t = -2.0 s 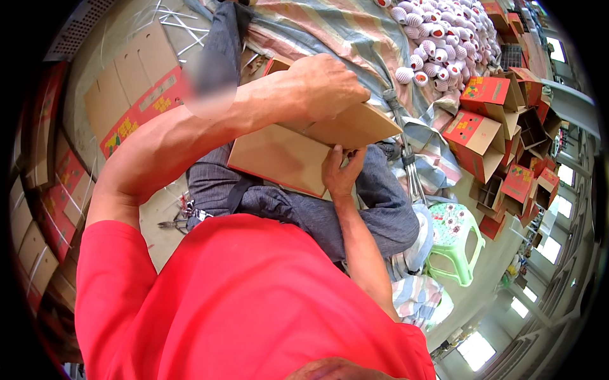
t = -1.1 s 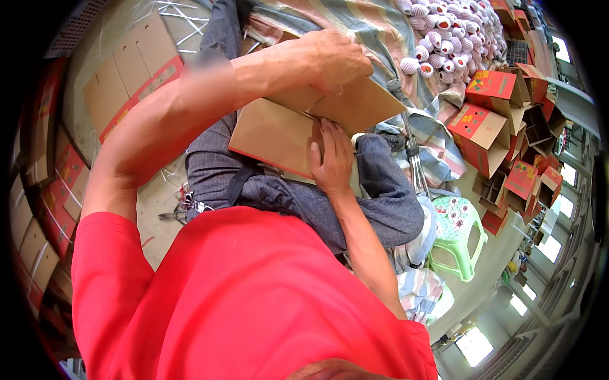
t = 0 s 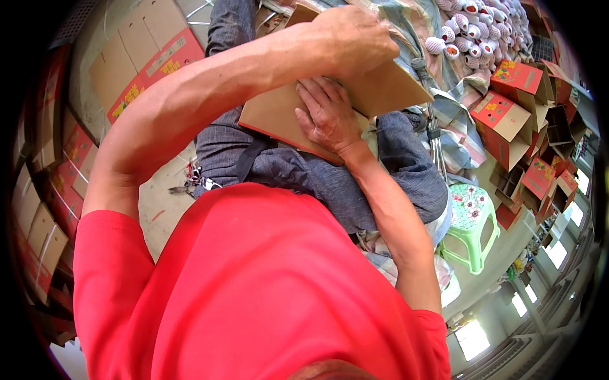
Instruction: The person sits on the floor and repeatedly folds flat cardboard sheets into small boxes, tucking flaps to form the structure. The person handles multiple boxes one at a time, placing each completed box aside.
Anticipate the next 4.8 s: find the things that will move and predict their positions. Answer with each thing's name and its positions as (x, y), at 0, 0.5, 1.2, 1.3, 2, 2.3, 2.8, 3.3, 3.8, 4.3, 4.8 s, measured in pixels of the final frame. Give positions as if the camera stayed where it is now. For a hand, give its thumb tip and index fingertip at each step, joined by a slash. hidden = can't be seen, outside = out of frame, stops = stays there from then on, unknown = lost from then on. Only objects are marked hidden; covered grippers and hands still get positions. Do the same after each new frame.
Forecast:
red and brown cardboard box: (328, 85) (330, 86) (334, 76) (330, 81) (334, 84) (355, 91) (359, 82) (350, 94) (340, 88) stops
left hand: (366, 55)/(359, 52) (361, 54)/(354, 50) (345, 96)/(367, 61) (349, 101)/(369, 58) (328, 83)/(347, 48) (285, 54)/(275, 46) (311, 56)/(317, 36) (315, 145)/(321, 142) (320, 93)/(321, 84) (313, 99)/(318, 83) (312, 100)/(322, 83)
right hand: (301, 112)/(300, 86) (300, 110)/(297, 88) (318, 125)/(322, 122) (374, 93)/(387, 81) (373, 66)/(390, 53) (410, 95)/(422, 86) (413, 108)/(408, 100) (425, 101)/(416, 86) (390, 95)/(401, 85) (380, 96)/(389, 86) (384, 96)/(392, 88)

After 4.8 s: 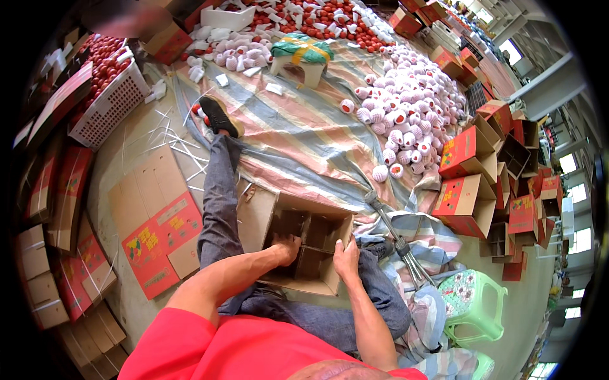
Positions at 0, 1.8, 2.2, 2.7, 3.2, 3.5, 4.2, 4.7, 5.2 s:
red and brown cardboard box: (304, 243) (309, 244) (310, 243) (309, 245) (307, 238) (307, 229) (148, 224) (245, 98) (533, 81)
left hand: (288, 256)/(295, 240) (292, 253)/(297, 240) (290, 254)/(298, 240) (291, 253)/(297, 240) (291, 249)/(296, 240) (250, 270)/(252, 256) (244, 272)/(242, 262) (244, 271)/(244, 260) (233, 267)/(234, 255)

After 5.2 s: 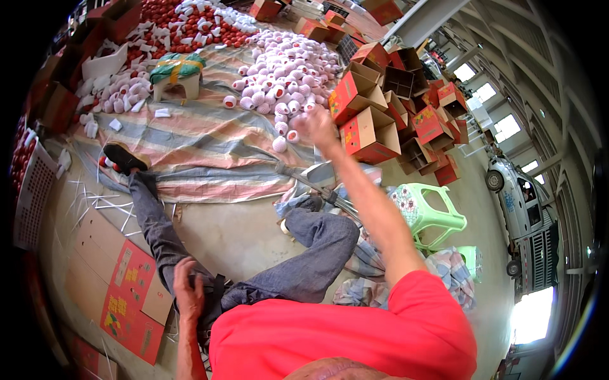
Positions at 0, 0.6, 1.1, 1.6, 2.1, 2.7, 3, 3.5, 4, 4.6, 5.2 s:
red and brown cardboard box: (119, 285) (131, 232) (120, 283) (97, 292) (77, 280) (81, 175) (168, 163) (212, 164) (218, 141) (253, 154) (204, 219)
left hand: (197, 276)/(192, 264) (159, 295)/(154, 303) (162, 325)/(169, 334) (125, 331)/(127, 330) (81, 303)/(85, 302) (67, 257)/(68, 246) (138, 229)/(139, 217) (158, 216)/(159, 203) (145, 211)/(149, 202) (171, 188)/(162, 182) (221, 158)/(175, 123)
right hand: (309, 112)/(306, 110) (275, 187)/(272, 180) (244, 198)/(240, 192) (242, 197)/(236, 191) (243, 198)/(238, 191) (262, 150)/(265, 135) (311, 96)/(326, 79) (328, 144)/(323, 145) (343, 135)/(334, 136) (358, 114)/(354, 110) (249, 225)/(246, 215)

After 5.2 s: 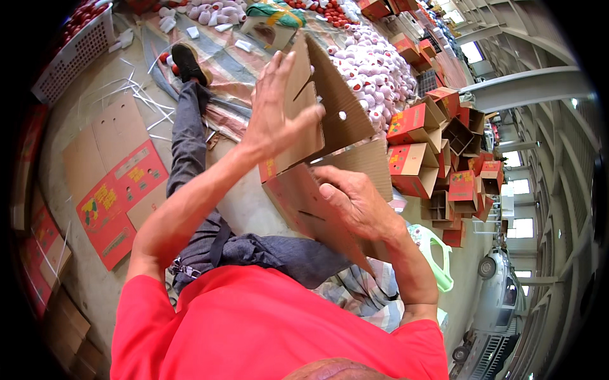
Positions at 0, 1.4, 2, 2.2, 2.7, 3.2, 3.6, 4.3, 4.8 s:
red and brown cardboard box: (324, 157) (351, 191) (326, 169) (337, 166) (369, 176) (356, 178) (359, 176) (313, 205) (307, 204)
left hand: (319, 114)/(292, 57) (339, 252)/(321, 197) (307, 186)/(289, 157) (300, 173)/(285, 147) (328, 149)/(306, 133) (361, 164)/(333, 142) (364, 168)/(346, 152) (300, 210)/(316, 190) (294, 212)/(301, 195)
right hand: (319, 187)/(313, 176) (334, 57)/(338, 36) (374, 88)/(373, 75) (393, 106)/(383, 107) (422, 143)/(405, 136) (366, 149)/(361, 153) (353, 177)/(350, 154) (325, 196)/(329, 187) (344, 191)/(347, 181)

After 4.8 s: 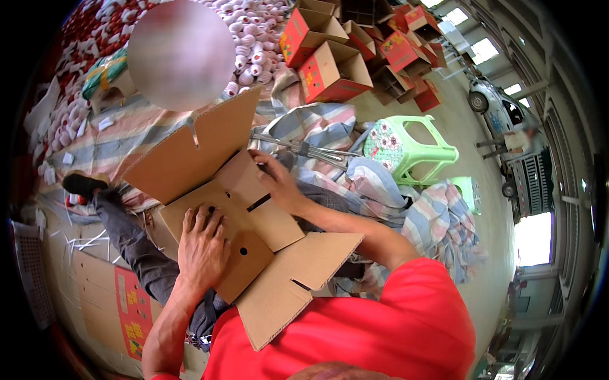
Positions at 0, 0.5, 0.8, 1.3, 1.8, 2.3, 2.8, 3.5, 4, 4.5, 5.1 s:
red and brown cardboard box: (233, 223) (235, 229) (230, 224) (230, 228) (195, 225) (200, 222) (199, 219) (204, 226) stops
left hand: (227, 244)/(220, 222) (222, 217)/(220, 201) (218, 215)/(214, 198) (200, 231)/(188, 223) (164, 225)/(151, 211) (175, 223)/(156, 208) (173, 221)/(156, 206) (178, 233)/(155, 210) stops
right hand: (258, 174)/(254, 162) (232, 231)/(219, 210) (230, 232)/(224, 192) (239, 209)/(252, 171) (210, 212)/(227, 178) (212, 210)/(227, 176) (211, 206)/(225, 172) stops

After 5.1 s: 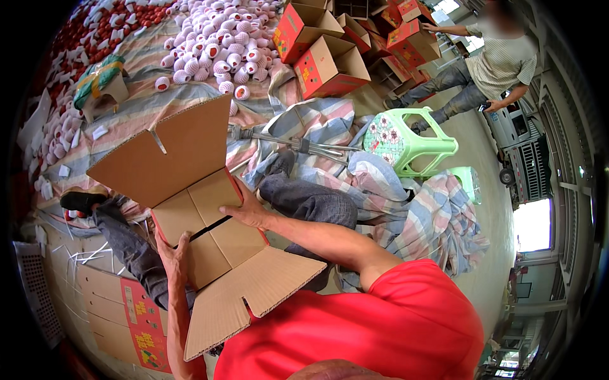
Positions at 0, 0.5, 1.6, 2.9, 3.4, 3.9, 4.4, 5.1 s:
red and brown cardboard box: (209, 228) (210, 227) (209, 228) (208, 229) (209, 227) (212, 227) (206, 238) (214, 240)
left hand: (182, 238)/(158, 217) (186, 234)/(160, 217) (186, 234)/(160, 217) (185, 234)/(161, 217) (183, 233)/(159, 211) (156, 316)/(157, 270) (193, 310)/(186, 297) (186, 268)/(167, 246)

